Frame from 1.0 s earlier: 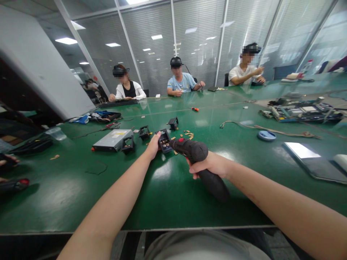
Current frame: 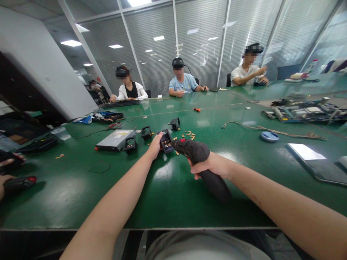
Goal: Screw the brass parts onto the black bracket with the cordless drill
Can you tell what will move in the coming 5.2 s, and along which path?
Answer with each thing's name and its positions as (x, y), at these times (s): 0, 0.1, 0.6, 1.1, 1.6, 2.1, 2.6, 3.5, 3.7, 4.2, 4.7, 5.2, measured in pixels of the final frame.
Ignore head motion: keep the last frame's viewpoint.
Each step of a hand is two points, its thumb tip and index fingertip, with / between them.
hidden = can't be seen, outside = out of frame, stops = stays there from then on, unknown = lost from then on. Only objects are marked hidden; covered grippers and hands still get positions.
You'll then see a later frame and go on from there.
black and red cordless drill: (201, 160) (201, 159) (202, 159) (202, 159) (202, 159) (203, 159) (202, 161) (210, 145) (211, 144) (212, 141) stops
left hand: (163, 132)/(166, 135) (163, 132)/(166, 135) (162, 132)/(166, 135) (166, 138)/(165, 135) (167, 142)/(165, 136) (168, 142)/(165, 136) (167, 141)/(164, 135) (163, 140)/(160, 135) (162, 140)/(159, 136) (163, 137)/(163, 137) unknown
right hand: (191, 173)/(194, 167) (192, 174)/(194, 166) (192, 174)/(193, 166) (192, 174)/(194, 166) (191, 174)/(193, 165) (193, 174)/(191, 165) (192, 176)/(192, 168) (199, 157)/(198, 149) (201, 154)/(200, 147) (202, 150)/(202, 145) stops

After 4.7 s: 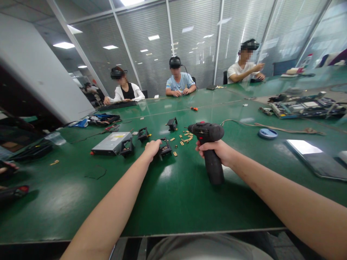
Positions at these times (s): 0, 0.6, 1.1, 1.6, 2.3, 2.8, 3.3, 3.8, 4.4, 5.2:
black bracket with brass terminals: (163, 145) (167, 148) (165, 148) (165, 134) (167, 138) (169, 140) (164, 146) (166, 151) (163, 149) (161, 149)

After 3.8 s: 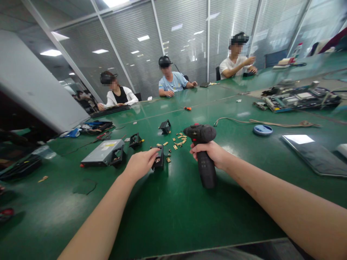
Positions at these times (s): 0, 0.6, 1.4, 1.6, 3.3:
black and red cordless drill: (203, 143) (203, 143) (202, 142) (199, 144) (195, 149)
black bracket with brass terminals: (158, 159) (155, 157) (153, 156) (153, 156) (142, 150)
right hand: (194, 152)/(194, 148) (194, 152)/(194, 148) (189, 158)/(189, 149) (186, 161)/(183, 147) (184, 163)/(183, 156)

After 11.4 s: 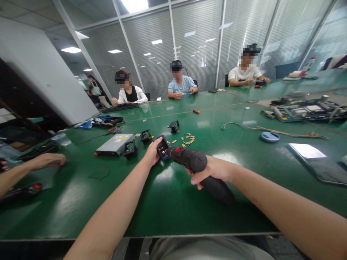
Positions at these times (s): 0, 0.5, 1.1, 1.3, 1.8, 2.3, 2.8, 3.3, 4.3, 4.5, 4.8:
left hand: (162, 138)/(164, 140) (162, 138)/(164, 140) (162, 138)/(164, 140) (162, 138)/(164, 140) (163, 138)/(164, 141) (163, 138)/(164, 140) (150, 136)/(162, 140) (158, 140)/(164, 140) stops
right hand: (192, 186)/(191, 175) (193, 184)/(191, 173) (193, 184)/(191, 174) (193, 184)/(191, 174) (192, 186)/(191, 175) (194, 184)/(192, 173) (194, 183)/(192, 173) (194, 184)/(191, 173) (194, 182)/(191, 172) (194, 183)/(191, 174) (197, 183)/(182, 167)

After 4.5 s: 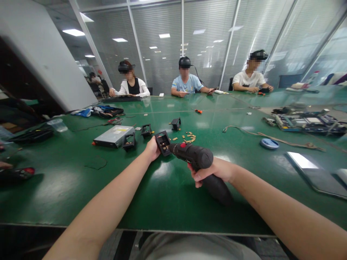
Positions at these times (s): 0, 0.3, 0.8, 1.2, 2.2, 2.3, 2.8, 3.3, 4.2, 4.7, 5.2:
left hand: (160, 136)/(165, 136) (160, 136)/(164, 136) (160, 136)/(164, 136) (160, 136)/(165, 136) (159, 136)/(165, 136) (159, 136)/(165, 137) (159, 137)/(165, 137) (159, 136)/(165, 138) (152, 131)/(164, 136) (154, 131)/(164, 135) unknown
right hand: (195, 181)/(192, 172) (198, 181)/(183, 165) (198, 179)/(187, 167) (198, 180)/(190, 169) (197, 181)/(192, 170) stops

